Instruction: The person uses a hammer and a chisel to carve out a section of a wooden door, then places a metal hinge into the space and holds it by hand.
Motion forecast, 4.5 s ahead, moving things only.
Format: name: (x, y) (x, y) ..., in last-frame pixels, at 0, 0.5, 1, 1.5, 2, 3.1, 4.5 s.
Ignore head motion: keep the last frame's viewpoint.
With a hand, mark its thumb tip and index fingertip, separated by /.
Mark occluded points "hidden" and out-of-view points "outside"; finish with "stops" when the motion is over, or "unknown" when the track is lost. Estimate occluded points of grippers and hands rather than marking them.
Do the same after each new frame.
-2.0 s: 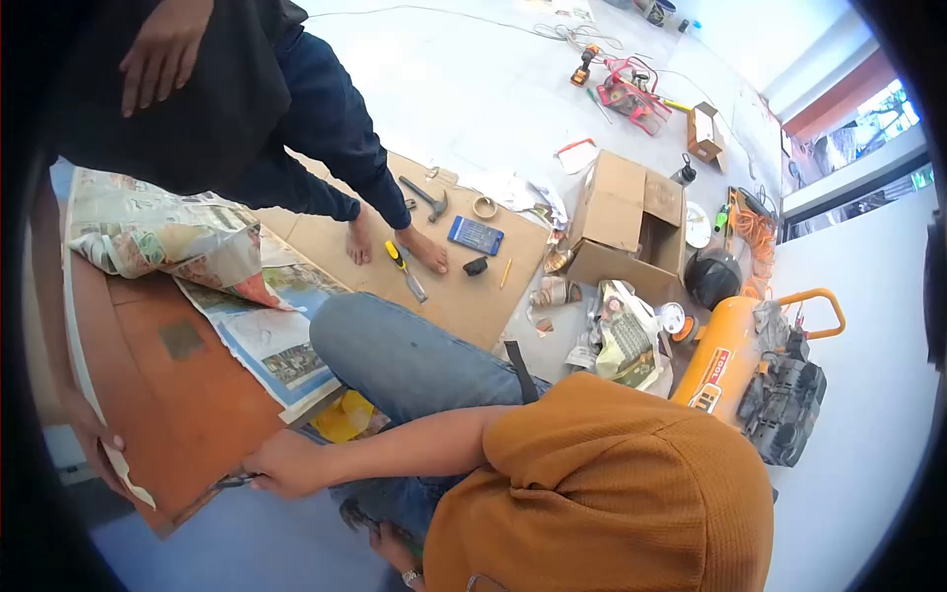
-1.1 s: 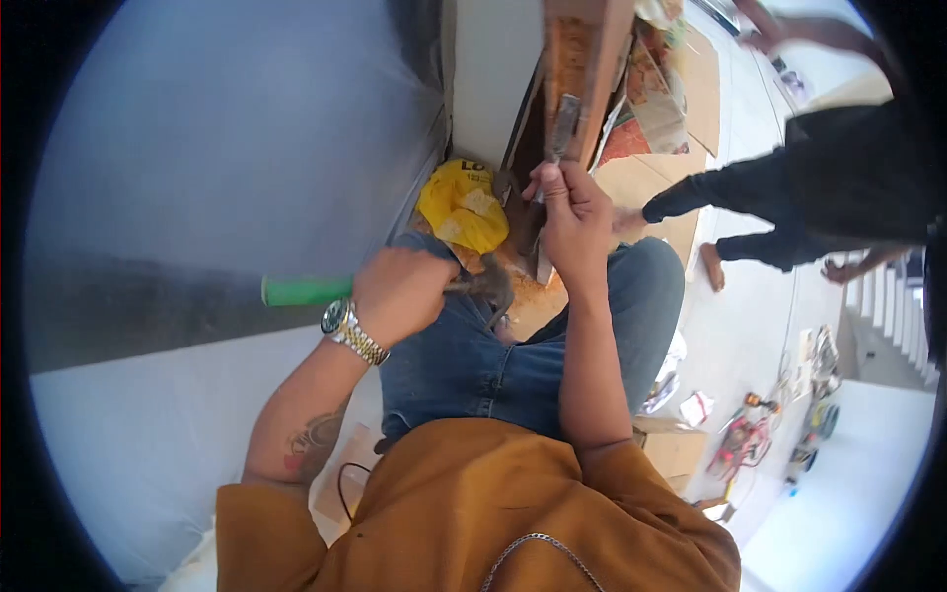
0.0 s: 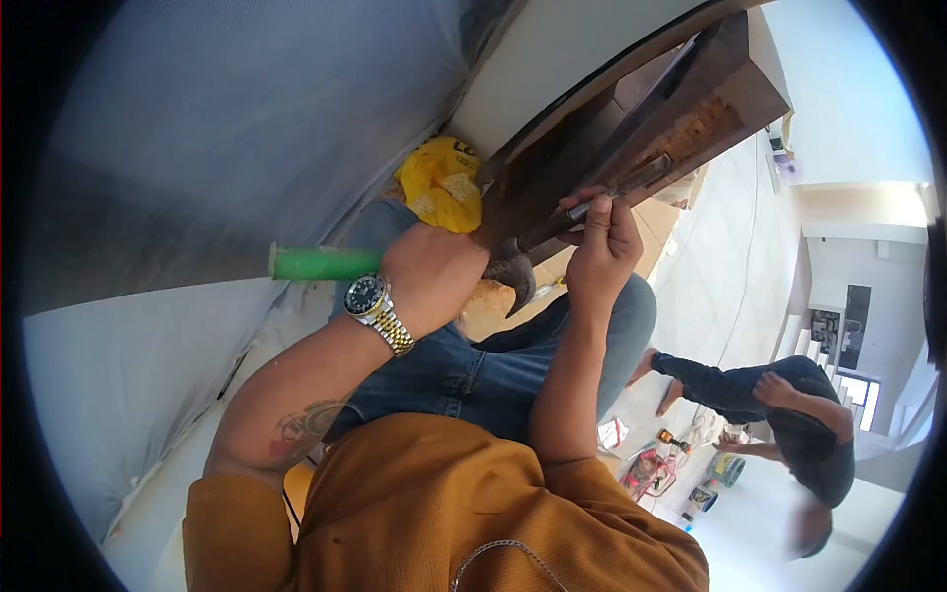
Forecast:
claw hammer with green handle: (411, 265) (413, 256) (410, 268) (397, 276) (396, 273) (396, 278) (405, 280)
left hand: (459, 270)/(468, 266) (459, 260)/(463, 261) (449, 271)/(458, 267) (441, 283)/(453, 275) (444, 283)/(447, 283) (450, 288)/(445, 289) (454, 286)/(467, 279)

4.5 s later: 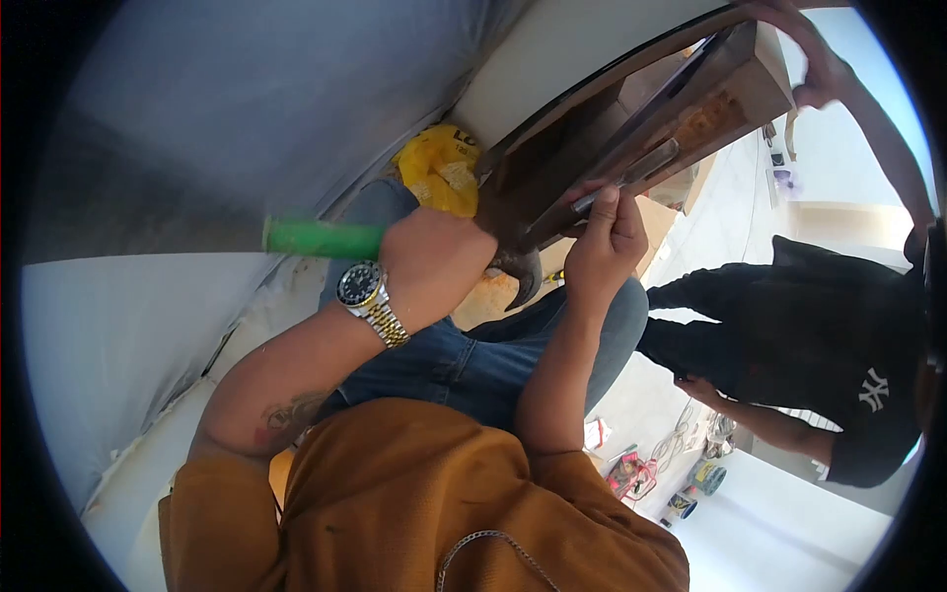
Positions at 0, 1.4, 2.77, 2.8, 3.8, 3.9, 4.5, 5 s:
claw hammer with green handle: (411, 247) (464, 239) (476, 178) (469, 177) (460, 208) (458, 212) (410, 294) (427, 306)
chisel with wooden handle: (590, 200) (698, 150) (748, 100) (748, 98) (667, 138) (663, 146) (647, 182) (675, 193)
left hand: (460, 256)/(473, 251) (522, 264)/(528, 255) (552, 193)/(564, 187) (544, 199)/(556, 192) (517, 219)/(533, 201) (520, 223)/(536, 205) (439, 308)/(455, 279) (458, 357)/(456, 301)
right hand: (608, 183)/(585, 189) (716, 130)/(688, 139) (768, 82)/(740, 86) (768, 80)/(739, 83) (685, 121)/(662, 130) (688, 127)/(664, 136) (686, 154)/(650, 158) (724, 156)/(680, 150)

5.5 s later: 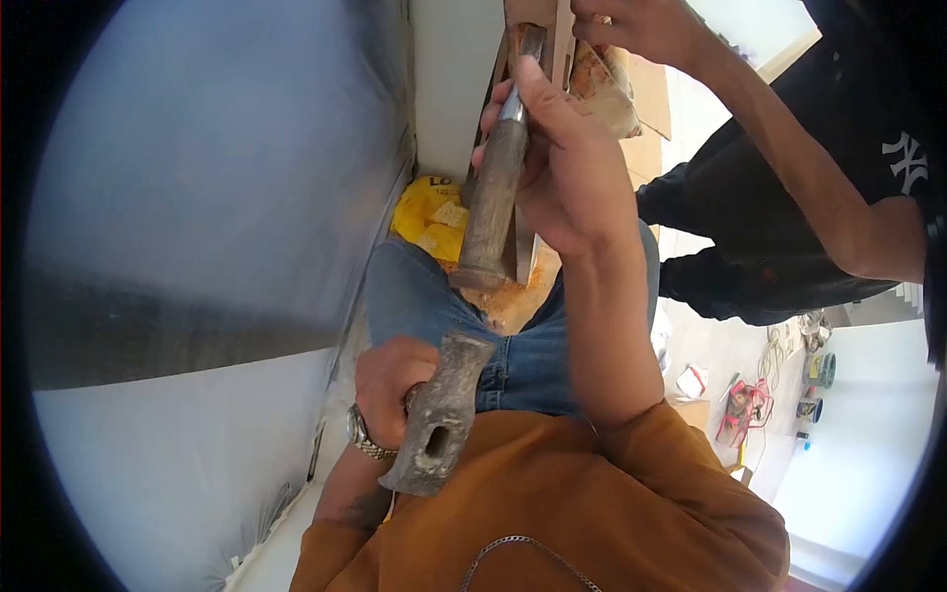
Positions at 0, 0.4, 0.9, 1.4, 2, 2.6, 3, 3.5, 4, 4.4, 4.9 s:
claw hammer with green handle: (425, 406) (407, 377) (396, 386) (346, 371) (348, 364) (346, 364) (343, 366) (346, 371) (357, 375) stops
chisel with wooden handle: (506, 145) (498, 141) (495, 166) (483, 166) (474, 148) (468, 144) (468, 144) (471, 163) (486, 161) stops
left hand: (450, 385)/(438, 372) (446, 378)/(424, 367) (440, 371)/(421, 354) (368, 393)/(384, 362) (367, 388)/(382, 358) (362, 387)/(374, 357) (356, 389)/(372, 359) (361, 398)/(374, 362) (371, 400)/(386, 369) stops
right hand: (536, 64)/(500, 99) (528, 59)/(492, 86) (485, 108)/(483, 134) (505, 93)/(474, 112) (510, 80)/(480, 105) (510, 78)/(478, 107) (506, 76)/(477, 107) (491, 83)/(473, 112) (517, 86)/(490, 107) (513, 75)/(489, 102) (527, 68)/(496, 95)

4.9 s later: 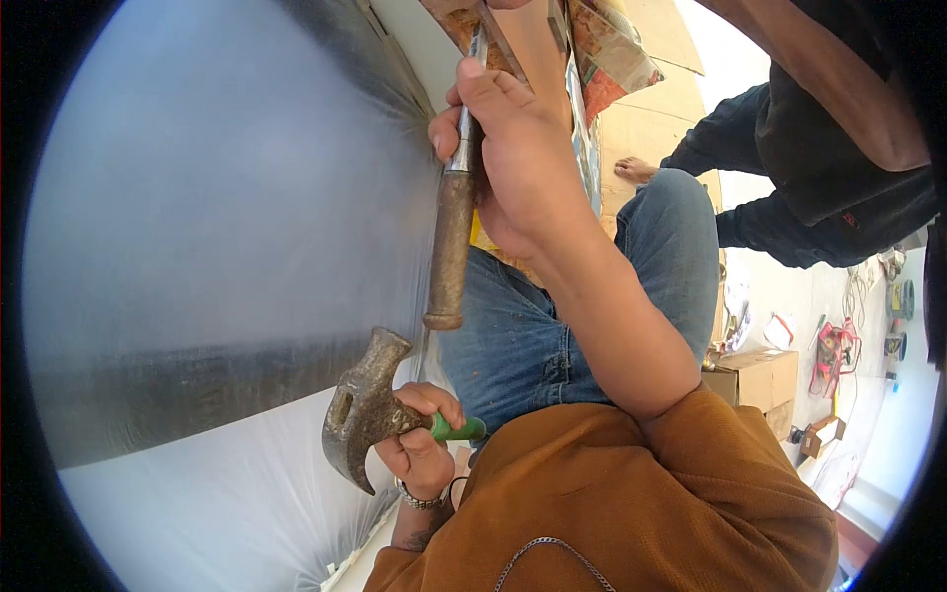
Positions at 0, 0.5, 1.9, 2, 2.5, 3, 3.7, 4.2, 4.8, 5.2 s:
claw hammer with green handle: (395, 417) (395, 417) (439, 438) (438, 442) (439, 412) (444, 422) (463, 377) (464, 382) (448, 423) (485, 436)
chisel with wooden handle: (459, 175) (458, 173) (458, 183) (458, 181) (462, 175) (468, 164) (469, 151) (449, 151) (447, 211) (459, 254)
left hand: (407, 444)/(427, 404) (407, 441)/(429, 405) (461, 421)/(456, 396) (457, 456)/(456, 422) (456, 413)/(456, 387) (473, 411)/(469, 389) (491, 380)/(475, 352) (485, 394)/(477, 370) (468, 441)/(466, 403) (499, 427)/(475, 413)
right hand: (470, 58)/(452, 100) (471, 60)/(452, 100) (474, 61)/(453, 97) (474, 58)/(452, 94) (471, 53)/(455, 86) (472, 48)/(454, 84) (468, 36)/(452, 73) (451, 70)/(446, 102) (443, 92)/(429, 134) (434, 118)/(422, 165)

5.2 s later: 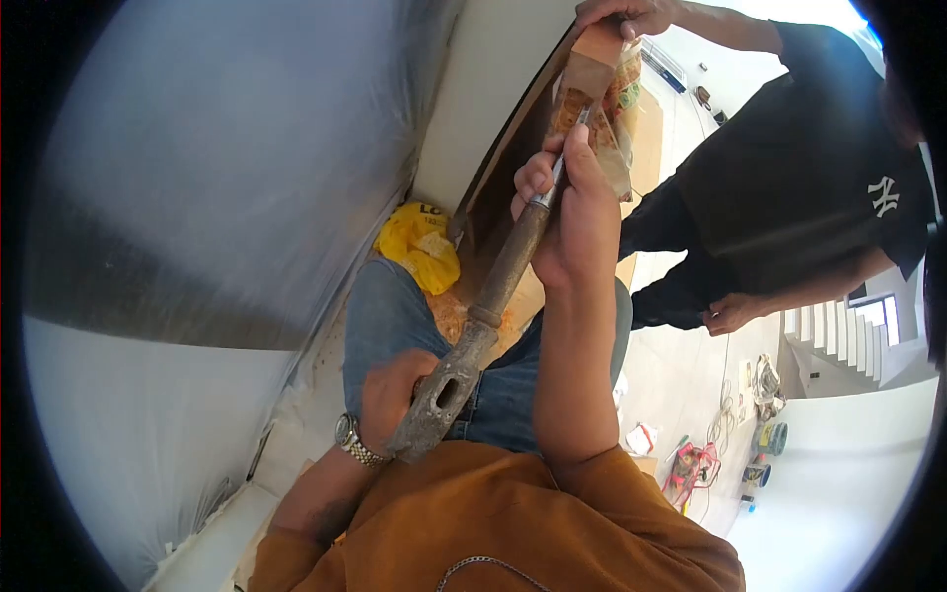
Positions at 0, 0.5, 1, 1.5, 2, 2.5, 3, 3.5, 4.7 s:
claw hammer with green handle: (432, 397) (430, 427) (442, 431) (415, 395) (435, 442) (436, 391) (435, 389) (409, 385) (413, 408)
chisel with wooden handle: (537, 207) (545, 214) (555, 207) (507, 205) (541, 200) (549, 212) (529, 219) stops
left hand: (448, 392)/(431, 370) (458, 411)/(442, 395) (460, 405)/(447, 387) (435, 409)/(426, 381) (454, 420)/(437, 399) (457, 427)/(446, 384) (452, 421)/(440, 384) (428, 415)/(434, 392) (435, 418)/(438, 388)
right hand: (585, 128)/(554, 145) (592, 130)/(563, 148) (595, 122)/(570, 140) (552, 132)/(523, 150) (587, 123)/(555, 139) (568, 132)/(541, 155) (574, 145)/(544, 160) (582, 142)/(550, 155) (586, 138)/(557, 152)

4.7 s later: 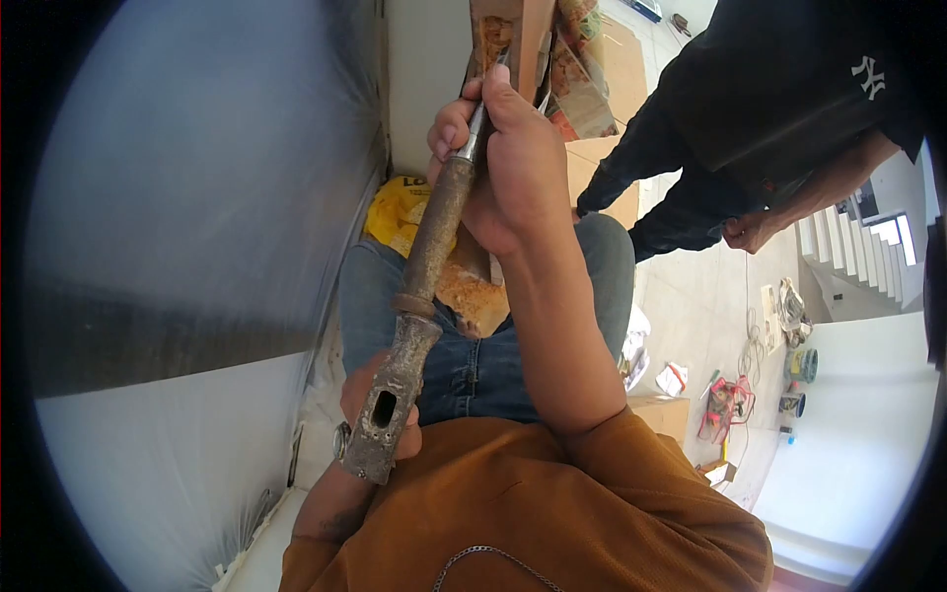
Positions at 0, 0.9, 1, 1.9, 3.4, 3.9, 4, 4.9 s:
claw hammer with green handle: (388, 401) (404, 399) (399, 409) (364, 383) (379, 415) (383, 373) (386, 377) (387, 361)
chisel with wooden handle: (460, 170) (470, 159) (466, 157) (445, 161) (469, 152) (417, 178) (419, 181) (489, 169)
left hand: (412, 408)/(412, 376) (420, 399)/(413, 372) (424, 400)/(407, 373) (386, 405)/(386, 379) (398, 432)/(376, 398) (404, 397)/(390, 366) (399, 398)/(388, 368) (412, 391)/(405, 376)
right hand: (503, 70)/(471, 94) (504, 64)/(470, 88) (500, 58)/(470, 84) (490, 73)/(454, 98) (500, 60)/(463, 83) (410, 94)/(404, 121) (435, 85)/(414, 112) (488, 59)/(464, 96)

